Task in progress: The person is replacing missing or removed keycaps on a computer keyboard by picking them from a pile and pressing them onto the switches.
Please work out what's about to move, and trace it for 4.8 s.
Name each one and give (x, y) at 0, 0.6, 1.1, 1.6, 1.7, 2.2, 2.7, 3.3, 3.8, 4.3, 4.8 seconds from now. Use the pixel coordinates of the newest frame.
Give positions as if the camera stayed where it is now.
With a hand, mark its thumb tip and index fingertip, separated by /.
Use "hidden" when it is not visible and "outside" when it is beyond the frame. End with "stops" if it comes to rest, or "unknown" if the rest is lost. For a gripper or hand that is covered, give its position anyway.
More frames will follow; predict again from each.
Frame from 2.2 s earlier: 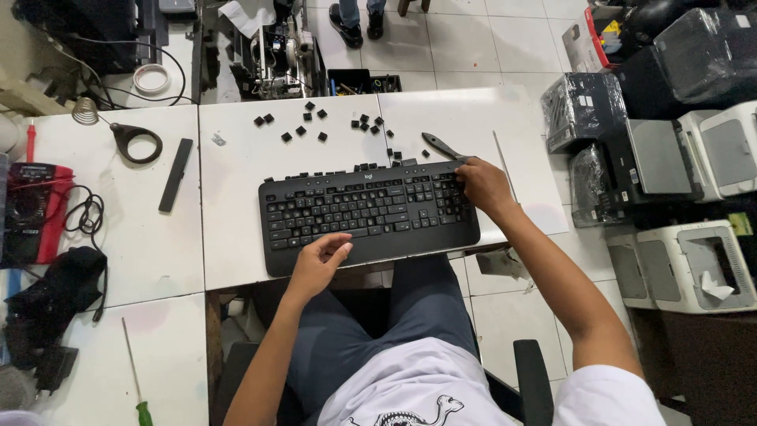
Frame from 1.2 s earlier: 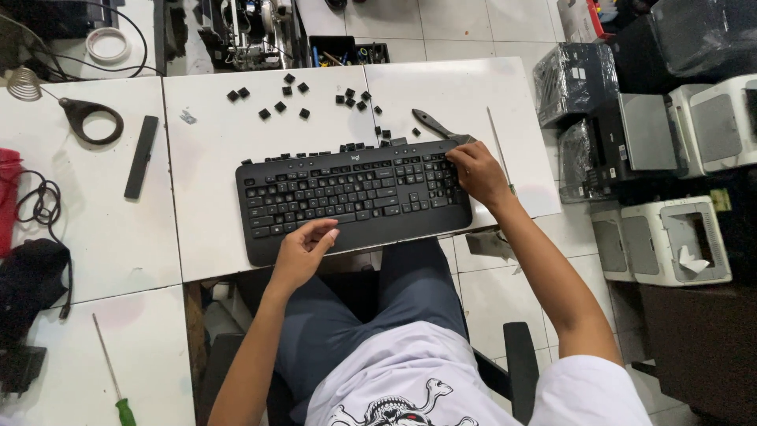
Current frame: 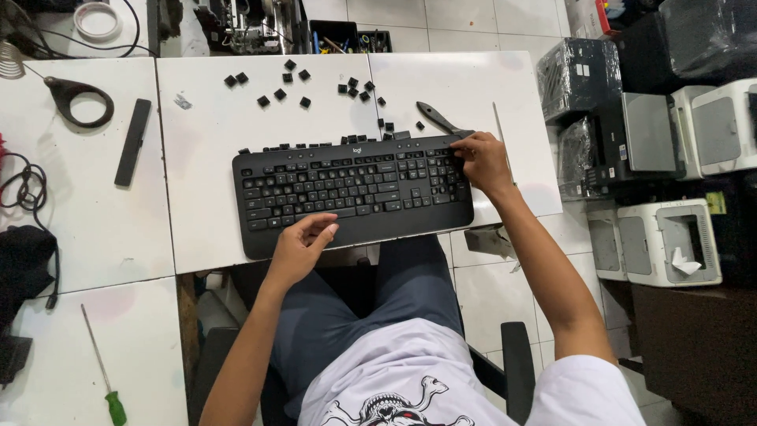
right hand: (456, 150)/(451, 146) (457, 154)/(453, 156) (438, 166)/(449, 145) (445, 162)/(449, 143) (447, 161)/(449, 145) (452, 153)/(451, 150) (456, 149)/(452, 148) (458, 150)/(452, 145) (462, 150)/(454, 147) (461, 149)/(455, 152) (455, 148)/(459, 157)

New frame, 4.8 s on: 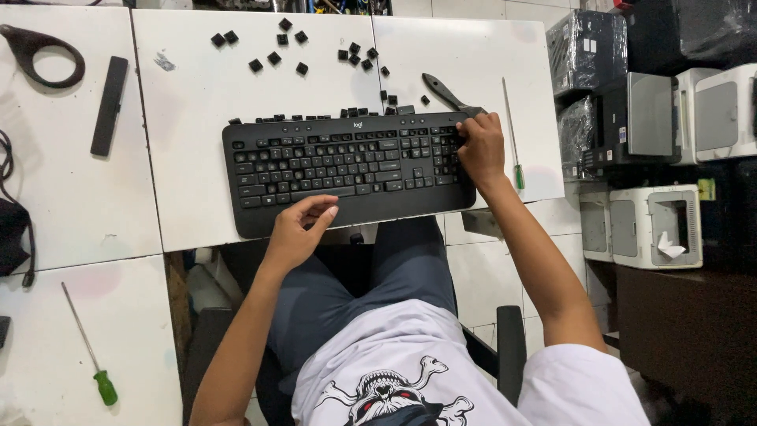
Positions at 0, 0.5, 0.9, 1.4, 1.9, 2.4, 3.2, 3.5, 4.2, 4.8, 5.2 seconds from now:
right hand: (459, 123)/(463, 133) (462, 125)/(464, 133) (464, 132)/(463, 131) (462, 127)/(465, 135) (467, 129)/(464, 124) (471, 127)/(469, 119) (471, 128)/(459, 126) stops

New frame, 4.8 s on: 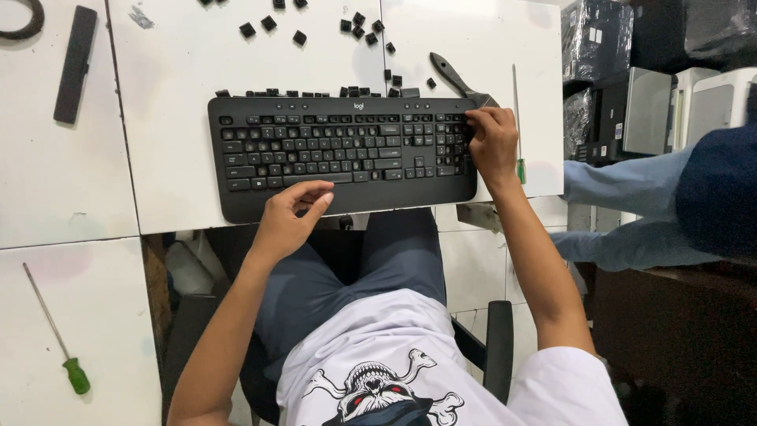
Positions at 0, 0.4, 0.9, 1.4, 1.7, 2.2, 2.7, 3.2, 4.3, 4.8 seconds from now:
small black keycap: (467, 117) (468, 117) (468, 115) (469, 117) (467, 118) (445, 117) (450, 116) (448, 118) (458, 114) (453, 243)
right hand: (474, 118)/(466, 115) (474, 117)/(467, 114) (474, 115)/(466, 112) (474, 116)/(467, 114) (474, 116)/(466, 116) (451, 116)/(443, 114) (454, 113)/(449, 110) (454, 115)/(448, 114) (460, 113)/(456, 109) (453, 242)/(446, 234)

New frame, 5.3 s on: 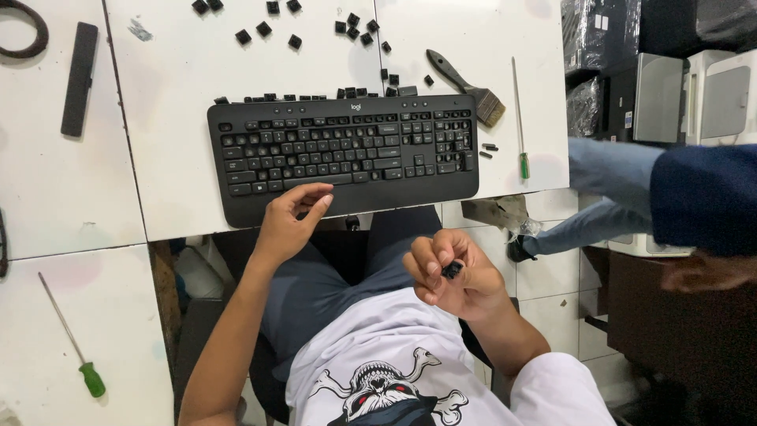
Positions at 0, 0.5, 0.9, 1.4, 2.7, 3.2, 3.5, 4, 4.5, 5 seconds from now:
small black keycap: (452, 270) (445, 262) (421, 256) (409, 252) (373, 237) (372, 231) (398, 212) (476, 163) (461, 131) (448, 112)
left hand: (331, 199)/(332, 186) (332, 200)/(333, 186) (332, 199)/(333, 186) (332, 199)/(333, 185) (373, 243)/(373, 228) (374, 243)/(373, 222) (350, 219)/(352, 203) (311, 192)/(315, 183) stops
right hand: (454, 269)/(447, 262) (453, 257)/(438, 252) (428, 262)/(421, 249) (406, 257)/(410, 245) (377, 244)/(374, 235) (378, 241)/(373, 233) (403, 218)/(399, 209) (475, 168)/(477, 158) (460, 136)/(462, 126) (452, 113)/(449, 107)

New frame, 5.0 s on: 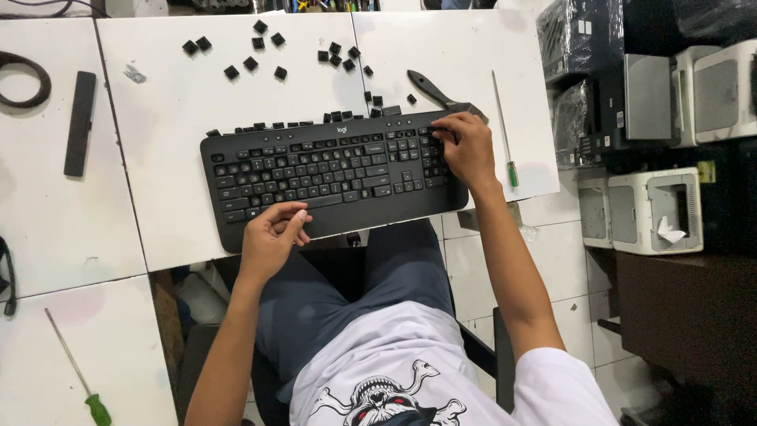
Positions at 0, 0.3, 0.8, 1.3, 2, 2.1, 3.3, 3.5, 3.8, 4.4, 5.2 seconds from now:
small black keycap: hidden hidden hidden hidden hidden hidden hidden hidden hidden (334, 92) (319, 214)
left hand: (303, 216)/(306, 206) (303, 216)/(305, 206) (302, 216)/(305, 206) (301, 215)/(304, 206) (302, 216)/(306, 206) (303, 216)/(307, 206) (302, 215)/(306, 205) (303, 214)/(306, 204) (301, 214)/(306, 204) (301, 213)/(304, 205) (319, 227)/(313, 200)
right hand: (437, 130)/(433, 124) (433, 129)/(428, 124) (434, 127)/(429, 124) (433, 129)/(428, 127) (440, 129)/(432, 130) (440, 129)/(433, 131) (427, 145)/(438, 126) (421, 136)/(433, 121) (358, 116)/(350, 113) (334, 102)/(330, 81) (326, 221)/(317, 197)

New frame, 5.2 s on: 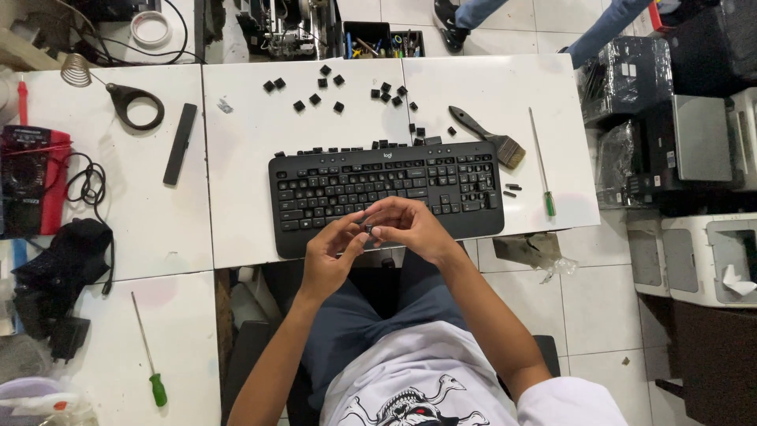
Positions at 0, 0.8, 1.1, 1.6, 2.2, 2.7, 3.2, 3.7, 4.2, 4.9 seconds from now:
small black keycap: (365, 226) (370, 240) (370, 232) (402, 179) (409, 162) stops
left hand: (365, 237)/(362, 213) (369, 245)/(367, 234) (369, 240)/(367, 223) stops
right hand: (372, 233)/(365, 211) (376, 246)/(366, 233) (377, 239)/(367, 227) (405, 182)/(399, 175) (414, 164)/(407, 160) (419, 165)/(410, 165) (412, 161)/(405, 157) (417, 161)/(408, 162) (419, 167)/(412, 157) (418, 168)/(412, 161)

